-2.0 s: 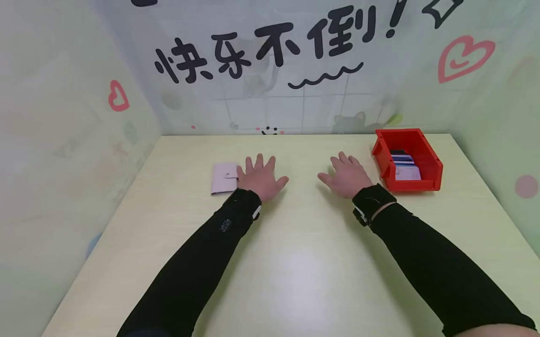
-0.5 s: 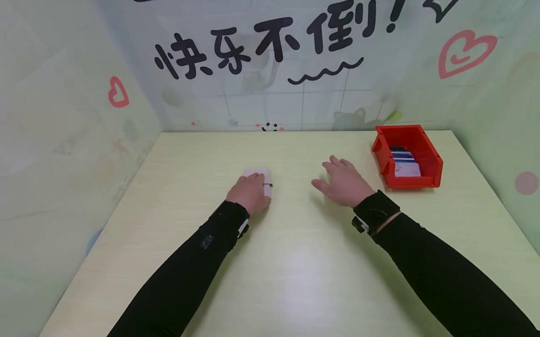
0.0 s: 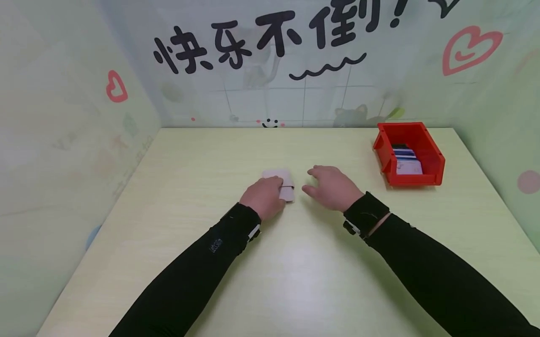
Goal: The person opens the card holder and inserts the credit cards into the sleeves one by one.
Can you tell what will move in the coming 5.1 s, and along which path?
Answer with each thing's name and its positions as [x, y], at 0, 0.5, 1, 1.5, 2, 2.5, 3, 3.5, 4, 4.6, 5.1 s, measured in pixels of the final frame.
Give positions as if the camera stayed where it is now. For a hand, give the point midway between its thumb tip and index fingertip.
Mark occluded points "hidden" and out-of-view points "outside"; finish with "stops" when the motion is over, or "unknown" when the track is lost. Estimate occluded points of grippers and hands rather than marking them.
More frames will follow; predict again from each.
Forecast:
pale pink card holder: [280, 183] [299, 192] [301, 193] [299, 193] [301, 195] [302, 194] [306, 194] [310, 194] [307, 194] stops
left hand: [279, 194] [293, 200] [294, 202] [294, 207] [294, 206] [295, 206] [304, 202] [307, 195] [290, 186] [274, 192] [279, 197]
right hand: [302, 180] [298, 191] [298, 192] [299, 192] [300, 193] [303, 193] [310, 192] [315, 189] [319, 187] [324, 186] [327, 179]

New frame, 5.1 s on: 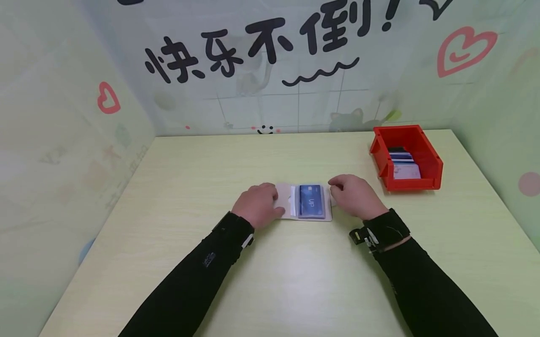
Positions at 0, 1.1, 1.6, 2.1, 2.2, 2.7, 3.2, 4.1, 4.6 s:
left hand: [275, 205] [281, 203] [285, 202] [294, 199] [297, 199] [304, 195] [296, 194] [281, 200] [284, 203]
right hand: [324, 185] [316, 189] [315, 187] [312, 185] [311, 185] [305, 187] [312, 188] [317, 188] [318, 188]

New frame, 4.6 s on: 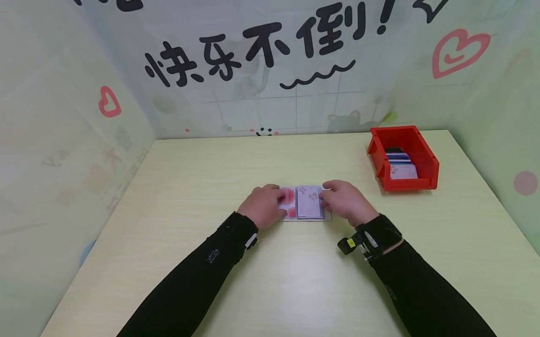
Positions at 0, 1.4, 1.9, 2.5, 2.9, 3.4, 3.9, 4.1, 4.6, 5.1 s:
left hand: [282, 204] [290, 194] [284, 199] [278, 202] [283, 200] [287, 199] [288, 200] stops
right hand: [316, 189] [299, 193] [298, 195] [299, 195] [298, 195] [334, 166] [390, 157] [387, 167] [384, 174] [374, 178]

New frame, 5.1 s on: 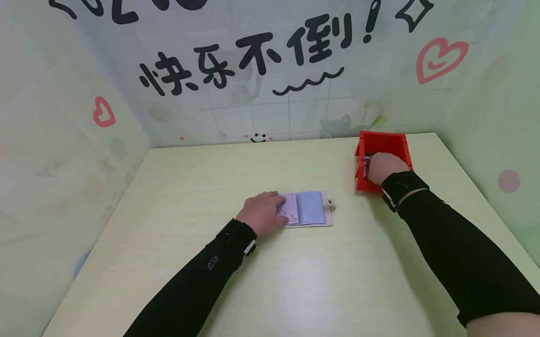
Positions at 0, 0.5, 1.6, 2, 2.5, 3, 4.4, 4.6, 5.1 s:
pale pink patterned credit card: hidden hidden hidden hidden [361, 169] [370, 151] [315, 183] [311, 185] [297, 194]
right hand: [366, 180] [359, 176] [363, 176] [362, 176] [361, 170] [364, 159] [314, 178] [312, 181] [310, 194]

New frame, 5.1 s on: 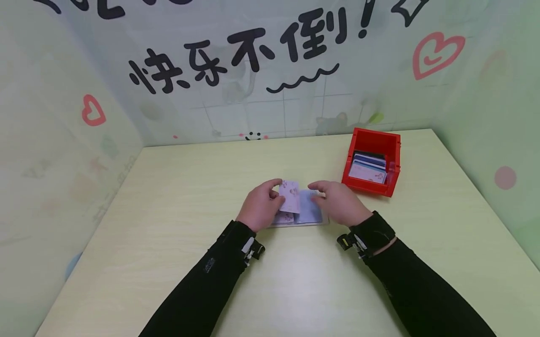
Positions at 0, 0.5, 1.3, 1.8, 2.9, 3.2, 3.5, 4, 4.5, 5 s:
pale pink patterned credit card: [289, 197] [285, 203] [287, 204] [288, 206] [294, 206] [296, 206] [300, 208] [303, 208] stops
left hand: [280, 188] [275, 194] [278, 195] [279, 198] [283, 196] [283, 198] [287, 199] [293, 200] [293, 201] [279, 202]

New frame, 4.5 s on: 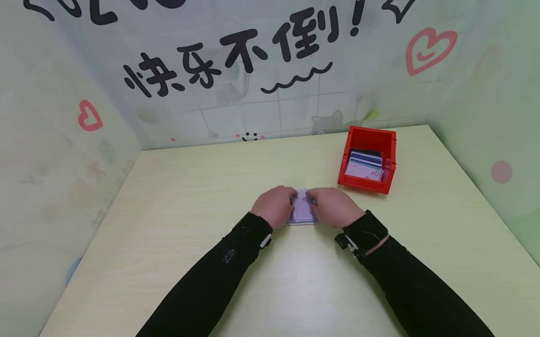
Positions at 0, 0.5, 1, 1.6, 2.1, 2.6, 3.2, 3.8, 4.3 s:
pale pink card holder: [298, 215] [292, 208] [291, 208] [290, 208] [290, 208] [290, 208] [290, 207] [291, 210] [287, 211]
pale pink patterned credit card: [302, 206] [303, 206] [301, 205] [300, 205] [300, 204] [300, 205] [299, 204] [297, 201] [288, 200]
left hand: [291, 199] [277, 201] [277, 206] [277, 207] [276, 207] [277, 207] [277, 207] [277, 206] [271, 200]
right hand: [302, 199] [302, 202] [298, 204] [298, 203] [297, 203] [296, 203] [296, 202] [290, 186] [281, 189]

